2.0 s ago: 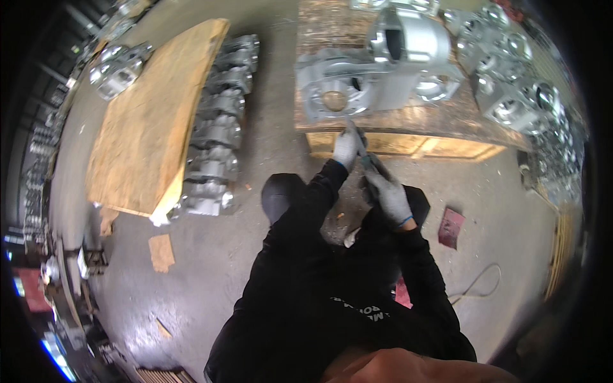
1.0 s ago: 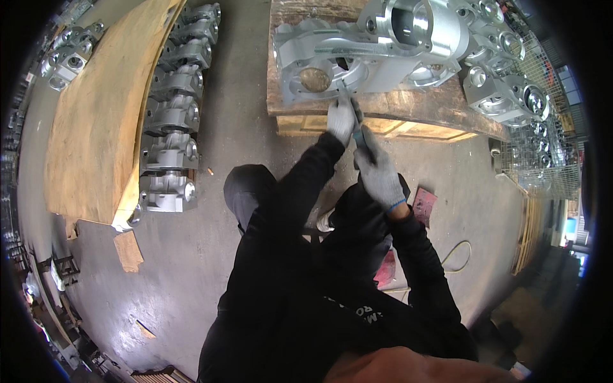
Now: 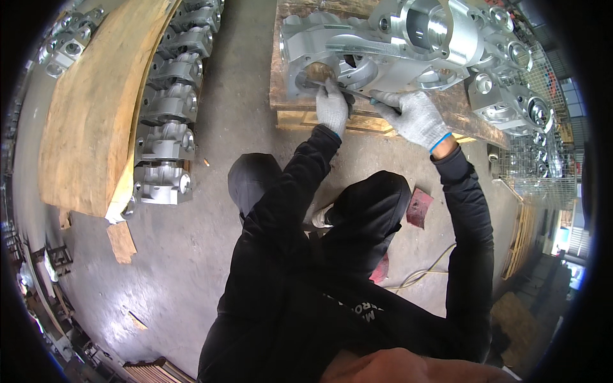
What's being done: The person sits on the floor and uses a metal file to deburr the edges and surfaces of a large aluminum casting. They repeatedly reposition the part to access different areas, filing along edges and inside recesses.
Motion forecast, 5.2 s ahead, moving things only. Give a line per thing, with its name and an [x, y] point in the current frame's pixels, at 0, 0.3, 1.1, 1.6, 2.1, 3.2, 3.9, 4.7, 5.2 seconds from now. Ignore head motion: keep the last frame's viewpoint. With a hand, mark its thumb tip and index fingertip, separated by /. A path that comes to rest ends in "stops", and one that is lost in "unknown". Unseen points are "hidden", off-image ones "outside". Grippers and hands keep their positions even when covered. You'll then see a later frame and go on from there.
metal file with green and black handle: [358, 95] [356, 90] [356, 89] [362, 89] [363, 91] [375, 133] [361, 150] [334, 149] [317, 120]
large aluminum casting: [383, 54] [383, 54] [383, 54] [383, 54] [383, 54] [383, 54] [381, 61] [389, 62] [370, 44]
left hand: [330, 77]/[343, 90] [330, 75]/[342, 88] [330, 73]/[339, 85] [331, 76]/[344, 90] [338, 78]/[351, 88] [445, 52]/[415, 40] [415, 6]/[399, 19] [458, 9]/outside outside
right hand: [381, 108]/[380, 97] [383, 101]/[381, 91] [384, 100]/[385, 87] [388, 101]/[390, 90] [392, 99]/[392, 89] [383, 149]/[393, 130] [369, 182]/[373, 166] [337, 179]/[340, 169] [317, 142]/[317, 143]

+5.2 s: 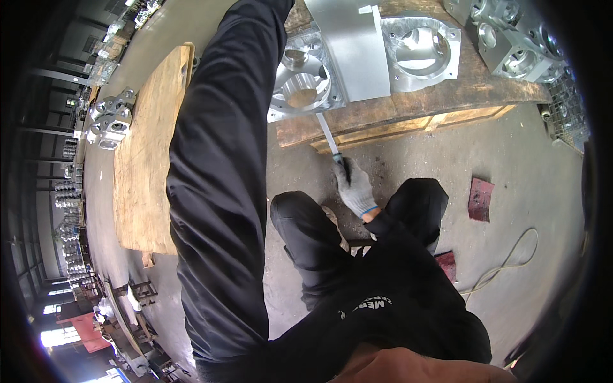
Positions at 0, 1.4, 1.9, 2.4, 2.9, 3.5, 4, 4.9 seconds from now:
metal file with green and black handle: [332, 144] [310, 117] [304, 115] [308, 101] [308, 111] [432, 141] [482, 68] [467, 85]
large aluminum casting: [356, 50] [355, 49] [349, 48] [347, 49] [347, 47] [342, 46] [339, 60] [330, 59]
left hand: outside outside outside outside outside outside outside [262, 10]/[266, 9]
right hand: [337, 165]/[340, 165] [308, 129]/[303, 141] [311, 126]/[310, 141] [311, 120]/[307, 136] [305, 130]/[297, 142] [413, 170]/[421, 168] [450, 80]/[455, 83] [435, 105]/[443, 102]

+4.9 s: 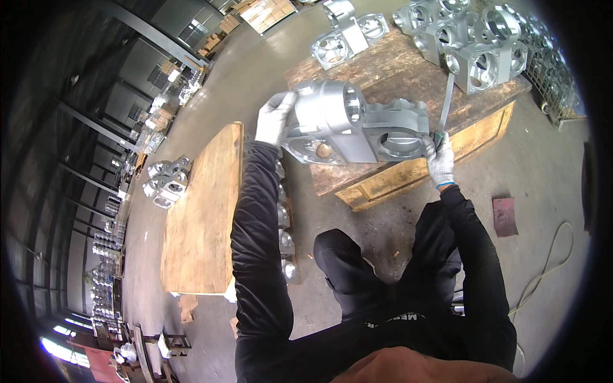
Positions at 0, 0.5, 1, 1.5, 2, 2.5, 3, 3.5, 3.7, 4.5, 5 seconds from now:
metal file with green and black handle: [444, 113] [389, 76] [311, 87] [302, 92] [300, 93] [306, 81] [309, 86] [438, 92] [436, 101] [416, 163] [397, 184]
large aluminum casting: [347, 126] [347, 130] [342, 133] [342, 138] [336, 140] [338, 137] [337, 137] [352, 130] [354, 127] [337, 131] [321, 163]
left hand: [293, 96]/[295, 95] [294, 100]/[302, 99] [307, 109]/[316, 107] [307, 108]/[318, 105] [312, 133]/[310, 123] [308, 133]/[311, 127] [301, 122]/[305, 117] [309, 71]/[309, 87] [295, 78]/[297, 91] [268, 102]/[266, 101] [259, 196]/[266, 191]
right hand: [425, 138]/[432, 135] [405, 102]/[395, 78] [337, 90]/[324, 87] [313, 88]/[320, 78] [308, 84]/[307, 79] [316, 89]/[323, 77] [317, 77]/[322, 72] [435, 106]/[437, 112] [427, 118]/[432, 123] [422, 190]/[419, 175] [401, 200]/[401, 175]

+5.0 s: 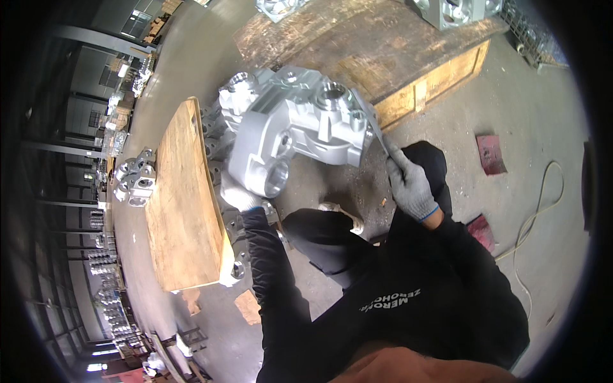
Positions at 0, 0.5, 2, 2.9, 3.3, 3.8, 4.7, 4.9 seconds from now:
metal file with green and black handle: [377, 130] [370, 110] [368, 111] [371, 105] [381, 119] [372, 108] [403, 117] [403, 116]
large aluminum casting: [285, 120] [294, 128] [287, 138] [285, 136] [285, 138] [282, 140] [282, 147] [282, 147]
left hand: [225, 171]/[232, 164] [256, 194]/[258, 184] [250, 201]/[252, 190] [250, 201]/[252, 190] [251, 201]/[253, 190] [250, 201]/[252, 192] [250, 208]/[249, 200] [249, 206]/[250, 198]
right hand: [385, 148]/[380, 119] [388, 156]/[386, 130] [387, 157]/[386, 127] [393, 147]/[385, 122] [395, 139]/[385, 122] [395, 138]/[385, 125] [432, 137]/[416, 118] [427, 134]/[410, 115]

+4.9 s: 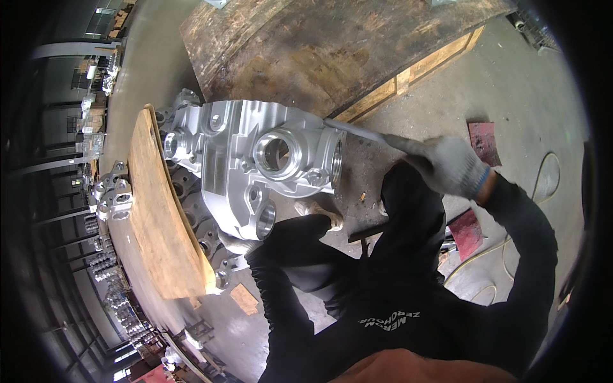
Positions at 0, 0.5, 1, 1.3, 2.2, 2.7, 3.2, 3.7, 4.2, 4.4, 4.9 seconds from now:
metal file with green and black handle: [377, 137] [378, 135] [359, 126] [387, 138] [338, 119] [347, 138] [352, 141] [253, 64] [169, 111] [172, 114] [168, 123]
large aluminum casting: [243, 155] [247, 154] [243, 151] [245, 152] [243, 148] [242, 145] [248, 142] [255, 139] [242, 144] [241, 148] [235, 152]
left hand: [218, 228]/[218, 216] [217, 229]/[218, 215] [218, 227]/[219, 213] [219, 227]/[220, 214] [217, 224]/[218, 211] [215, 222]/[217, 206] [220, 218]/[223, 203] [228, 215]/[237, 213] [243, 213]/[251, 220] [243, 213]/[253, 222] [244, 214]/[251, 214]
right hand: [408, 161]/[386, 136] [409, 156]/[386, 133] [398, 149]/[373, 127] [421, 163]/[405, 138] [355, 162]/[350, 139] [351, 167]/[350, 145] [356, 158]/[352, 138] [313, 112]/[282, 63] [159, 108]/[167, 97] [170, 107]/[168, 103] [161, 118]/[167, 111]

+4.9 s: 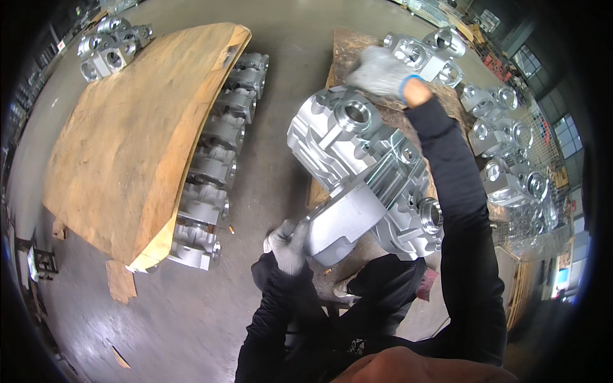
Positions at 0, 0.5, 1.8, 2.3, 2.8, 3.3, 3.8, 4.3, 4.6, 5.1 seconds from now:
metal file with green and black handle: [341, 87] [331, 94] [331, 96] [318, 94] [298, 106] [288, 118] [287, 127] [346, 89] [336, 92] [339, 89]
large aluminum casting: [364, 174] [362, 182] [358, 179] [360, 180] [362, 182] [356, 191] [353, 189] [360, 179] stops
right hand: [352, 80]/[355, 82] [340, 91]/[348, 91] [345, 105]/[343, 104] [331, 99]/[334, 92] [315, 109]/[317, 110] [303, 123]/[305, 119] [295, 141]/[300, 141] [358, 92]/[352, 90] [355, 96]/[349, 94] [375, 101]/[357, 80]

